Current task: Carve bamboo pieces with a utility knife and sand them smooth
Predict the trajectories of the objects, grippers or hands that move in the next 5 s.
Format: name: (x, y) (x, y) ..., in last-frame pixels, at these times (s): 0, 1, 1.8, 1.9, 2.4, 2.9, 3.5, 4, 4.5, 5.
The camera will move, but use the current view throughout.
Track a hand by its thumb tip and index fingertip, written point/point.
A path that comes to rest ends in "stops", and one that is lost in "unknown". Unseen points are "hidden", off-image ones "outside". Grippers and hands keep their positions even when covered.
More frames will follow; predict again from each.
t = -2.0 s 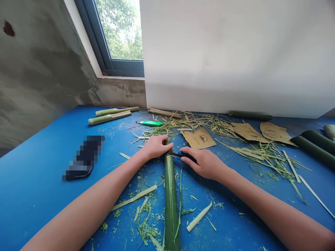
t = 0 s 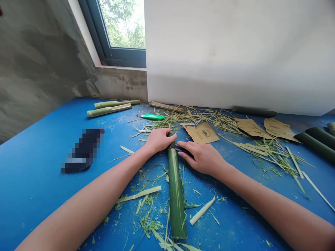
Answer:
green bamboo tube: (176, 185) (174, 184) (171, 174) (170, 170) (166, 166) (166, 172) (172, 180) (169, 179) (172, 181) (175, 184)
black and blue utility knife: (184, 151) (185, 164) (187, 179) (184, 175) (183, 194) (188, 157) (186, 159) (182, 189) (186, 155) (187, 150)
left hand: (175, 135)/(170, 140) (175, 134)/(170, 140) (168, 130)/(165, 135) (167, 128)/(163, 132) (165, 131)/(161, 128) (170, 133)/(166, 130) (176, 138)/(172, 135) (173, 136)/(170, 134) (177, 135)/(174, 135) (180, 134)/(175, 140)
right hand: (180, 153)/(177, 144) (183, 168)/(178, 159) (183, 184)/(179, 175) (182, 178)/(177, 169) (183, 201)/(178, 190) (187, 160)/(183, 152) (182, 161)/(177, 152) (183, 194)/(177, 184) (183, 157)/(180, 150) (183, 153)/(181, 145)

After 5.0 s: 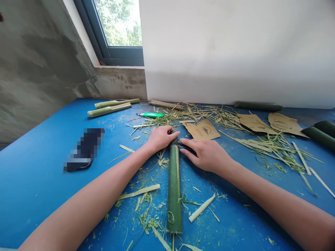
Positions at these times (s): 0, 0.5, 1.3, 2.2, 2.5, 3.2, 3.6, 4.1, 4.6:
green bamboo tube: (174, 181) (174, 181) (175, 181) (183, 184) (186, 184) (185, 186) (182, 187) (178, 188) (185, 185)
black and blue utility knife: (187, 148) (188, 159) (188, 148) (191, 149) (189, 150) (190, 150) (189, 150) (190, 164) (191, 151)
right hand: (182, 150)/(180, 142) (183, 162)/(177, 155) (184, 150)/(181, 142) (185, 151)/(181, 145) (184, 151)/(180, 145) (184, 152)/(181, 145) (185, 152)/(181, 145) (185, 165)/(179, 159) (187, 153)/(183, 146)

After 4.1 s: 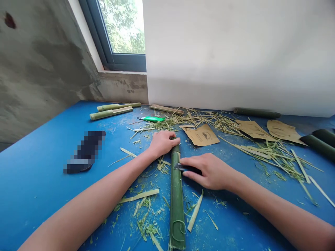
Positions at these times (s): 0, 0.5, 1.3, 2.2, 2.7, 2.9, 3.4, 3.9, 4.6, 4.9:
green bamboo tube: (177, 192) (183, 190) (179, 192) stops
black and blue utility knife: (189, 169) (190, 156) (189, 156) (188, 159) (189, 157) (188, 158) (187, 158) (187, 158) (195, 172) (190, 156)
right hand: (184, 169)/(178, 163) (186, 158)/(182, 151) (184, 157)/(182, 151) (183, 164)/(179, 157) (185, 159)/(181, 152) (184, 160)/(180, 153) (183, 161)/(180, 154) (183, 161)/(179, 154) (190, 173)/(183, 168) (186, 158)/(182, 150)

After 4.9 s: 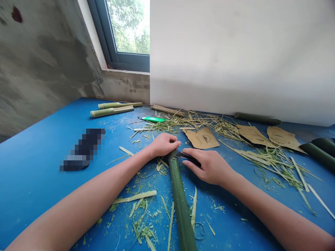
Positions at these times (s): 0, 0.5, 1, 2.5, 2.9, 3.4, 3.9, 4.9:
green bamboo tube: (179, 195) (178, 195) (175, 197) (177, 200) (176, 201) (173, 201) (169, 194) (172, 174)
black and blue utility knife: (190, 158) (186, 163) (187, 181) (186, 165) (188, 178) (187, 188) (186, 179) (185, 167)
left hand: (181, 142)/(173, 149) (181, 143)/(171, 148) (179, 141)/(170, 147) (178, 145)/(171, 152) (177, 143)/(171, 151) (173, 138)/(169, 147) (171, 143)/(170, 140) (171, 134)/(171, 133)
right hand: (186, 161)/(182, 152) (181, 165)/(177, 157) (182, 183)/(177, 176) (180, 172)/(176, 165) (182, 184)/(176, 176) (183, 193)/(177, 185) (181, 185)/(177, 177) (180, 171)/(177, 163)

